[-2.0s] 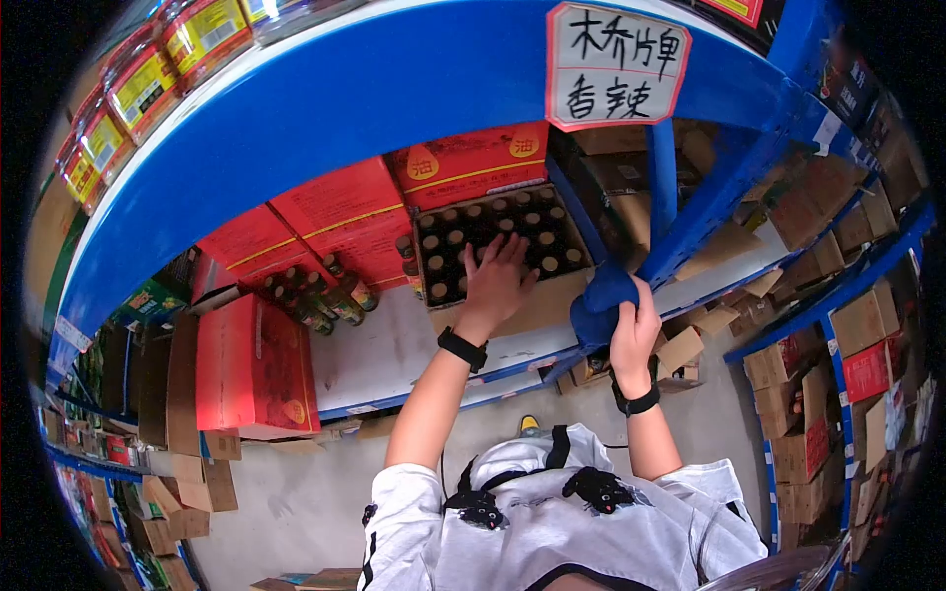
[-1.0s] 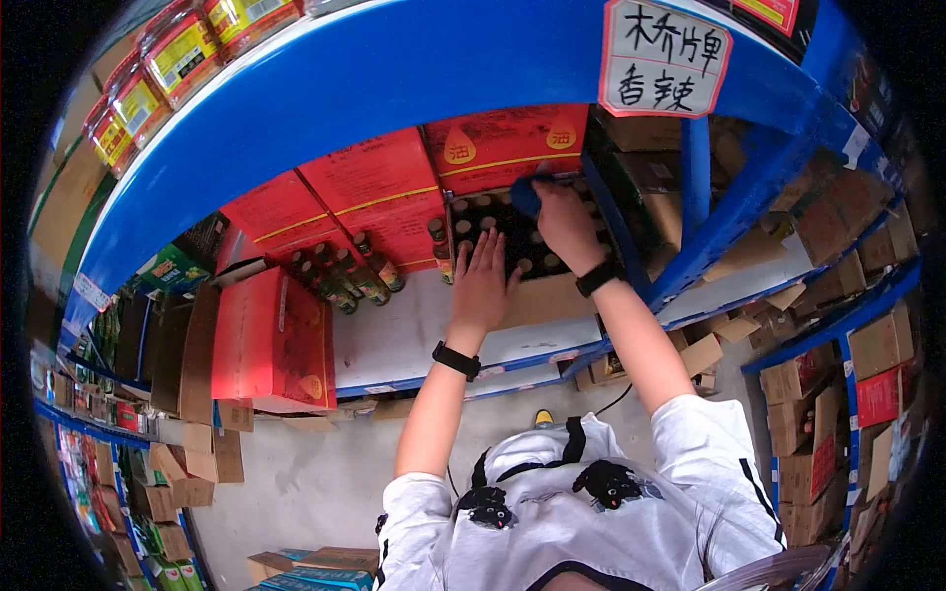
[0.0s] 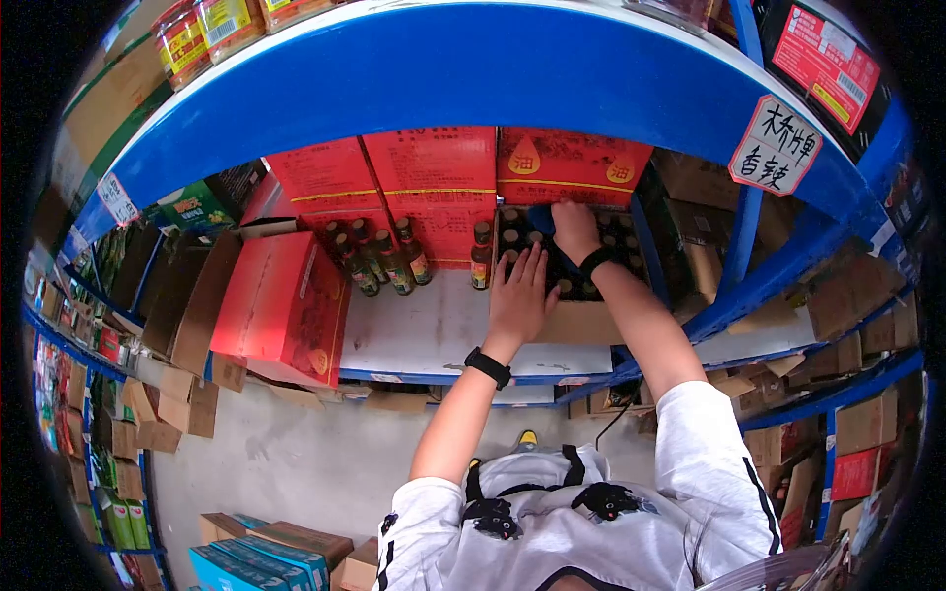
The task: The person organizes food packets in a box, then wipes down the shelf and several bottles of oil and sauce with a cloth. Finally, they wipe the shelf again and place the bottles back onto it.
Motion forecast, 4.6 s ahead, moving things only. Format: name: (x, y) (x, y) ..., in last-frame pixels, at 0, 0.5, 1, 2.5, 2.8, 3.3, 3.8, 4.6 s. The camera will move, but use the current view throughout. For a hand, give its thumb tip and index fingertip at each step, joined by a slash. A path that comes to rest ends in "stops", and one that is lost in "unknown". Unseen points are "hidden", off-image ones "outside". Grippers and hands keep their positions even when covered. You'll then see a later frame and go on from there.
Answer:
blue cloth: (542, 219) (509, 222) (548, 231) (476, 305) (450, 308) (454, 324) (443, 315) (427, 340)
glass oil bottle with yellow label: (480, 256) (480, 256) (480, 256) (428, 324) (429, 344) (418, 346) (453, 344) (419, 304)
left hand: (558, 286)/(543, 250) (557, 287)/(542, 254) (494, 287)/(494, 273) (452, 346)/(433, 325) (455, 369)/(431, 347) (447, 364)/(426, 353) (465, 368)/(438, 345) (448, 367)/(420, 347)
right hand: (561, 218)/(561, 214) (535, 218)/(524, 206) (568, 210)/(564, 199) (489, 328)/(488, 312) (455, 324)/(447, 298) (462, 341)/(442, 347) (459, 322)/(466, 311) (431, 366)/(423, 338)

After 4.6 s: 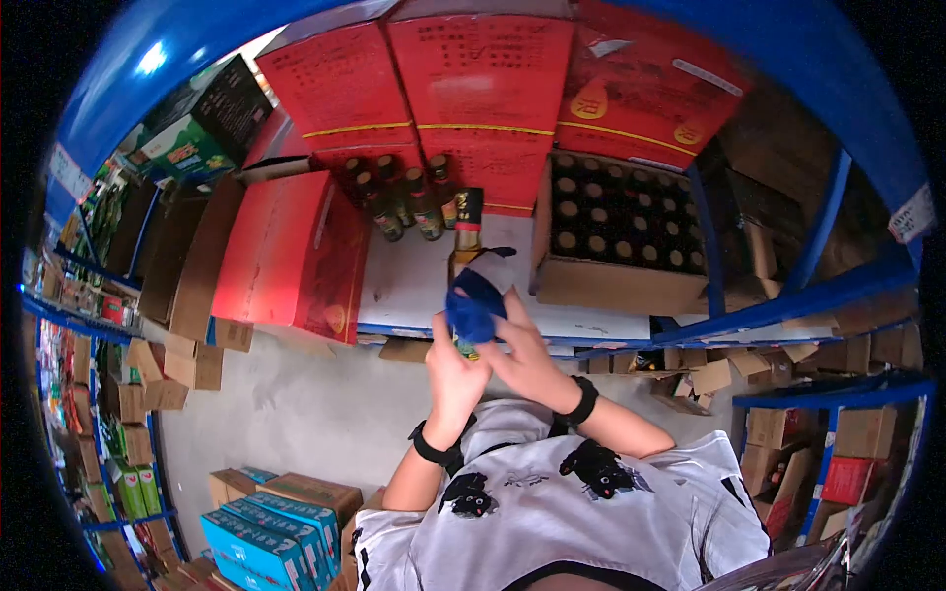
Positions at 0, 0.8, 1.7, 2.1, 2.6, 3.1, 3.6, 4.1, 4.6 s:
blue cloth: (473, 307) (441, 277) (454, 363) (498, 362) (455, 289) (469, 267) (448, 288) (489, 291) (498, 226)
glass oil bottle with yellow label: (467, 266) (456, 316) (451, 342) (412, 321) (458, 333) (459, 320) (453, 338) (399, 354) (394, 368)
left hand: (493, 335)/(461, 311) (480, 373)/(484, 353) (429, 299)/(436, 300) (380, 286)/(385, 289) (476, 329)/(467, 306) (471, 330)/(451, 315) (469, 339)/(453, 328) (420, 352)/(404, 345) (414, 367)/(400, 356)
right hand: (478, 339)/(468, 304) (462, 289)/(442, 256) (478, 356)/(449, 338) (513, 362)/(486, 353) (459, 326)/(424, 300) (483, 272)/(473, 249) (456, 296)/(445, 269) (478, 327)/(475, 294) (483, 244)/(497, 218)

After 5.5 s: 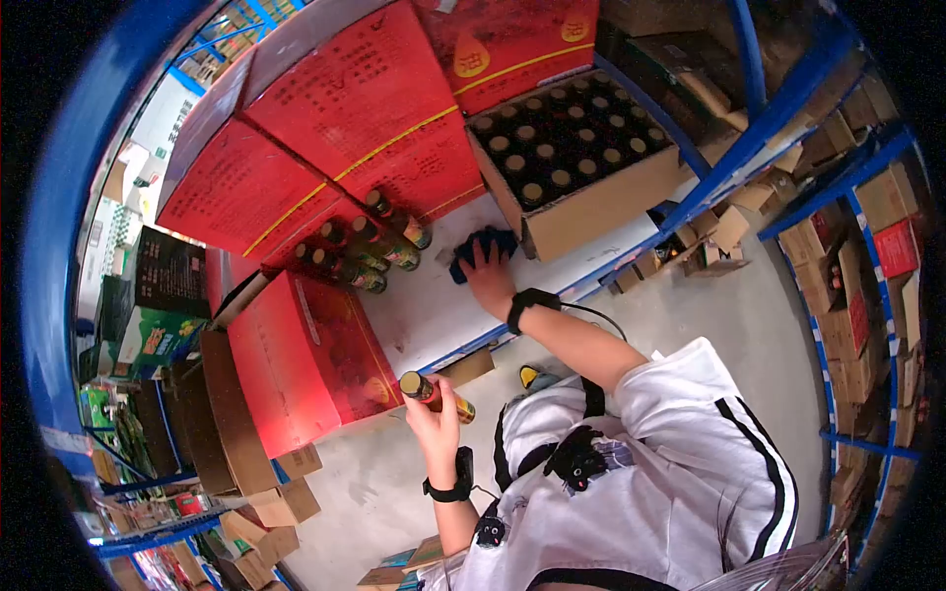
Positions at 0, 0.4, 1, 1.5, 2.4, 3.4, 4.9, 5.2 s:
blue cloth: (482, 250) (606, 247) (562, 277) (633, 229) (651, 215) (623, 274) (477, 307) (489, 308)
glass oil bottle with yellow label: (439, 399) (460, 356) (482, 323) (493, 336) (525, 320) (528, 302) (432, 362) (424, 365)
left hand: (446, 381)/(436, 381) (471, 340)/(462, 339) (491, 306)/(485, 308) (501, 318)/(493, 318) (539, 304)/(530, 304) (544, 290)/(533, 288) (435, 334)/(431, 338) (420, 334)/(419, 342)
right hand: (478, 277)/(467, 258) (608, 267)/(596, 252) (571, 297)/(558, 285) (630, 245)/(629, 225) (634, 243)/(636, 239) (626, 261)/(619, 254) (526, 296)/(524, 280) (520, 278)/(521, 262)

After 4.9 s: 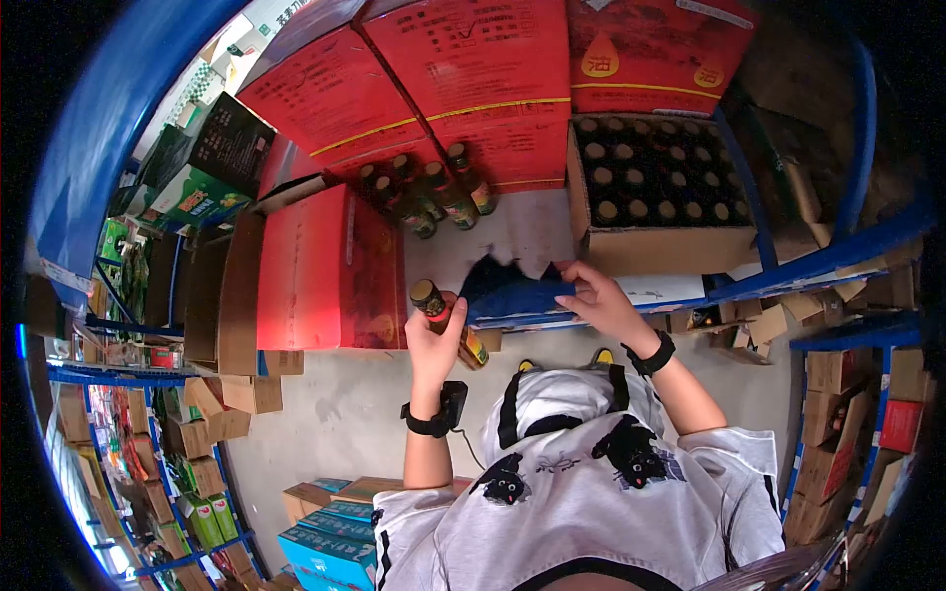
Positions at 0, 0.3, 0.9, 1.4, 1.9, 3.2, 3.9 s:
blue cloth: (513, 293) (523, 298) (556, 289) (551, 297) (545, 295) (609, 327) (618, 326)
glass oil bottle with yellow label: (449, 325) (441, 324) (441, 328) (462, 319) (481, 329) (525, 194) (534, 178)
left hand: (464, 301)/(459, 302) (450, 294)/(445, 300) (449, 300)/(446, 308) (479, 298)/(472, 303) (502, 310)/(492, 310) (543, 177)/(536, 172) (542, 171)/(533, 143)
right hand: (562, 302)/(566, 287) (563, 283)/(571, 269) (584, 313)/(582, 307) (574, 288)/(573, 289) (592, 272)/(572, 268) (628, 329)/(636, 313) (630, 332)/(635, 315)

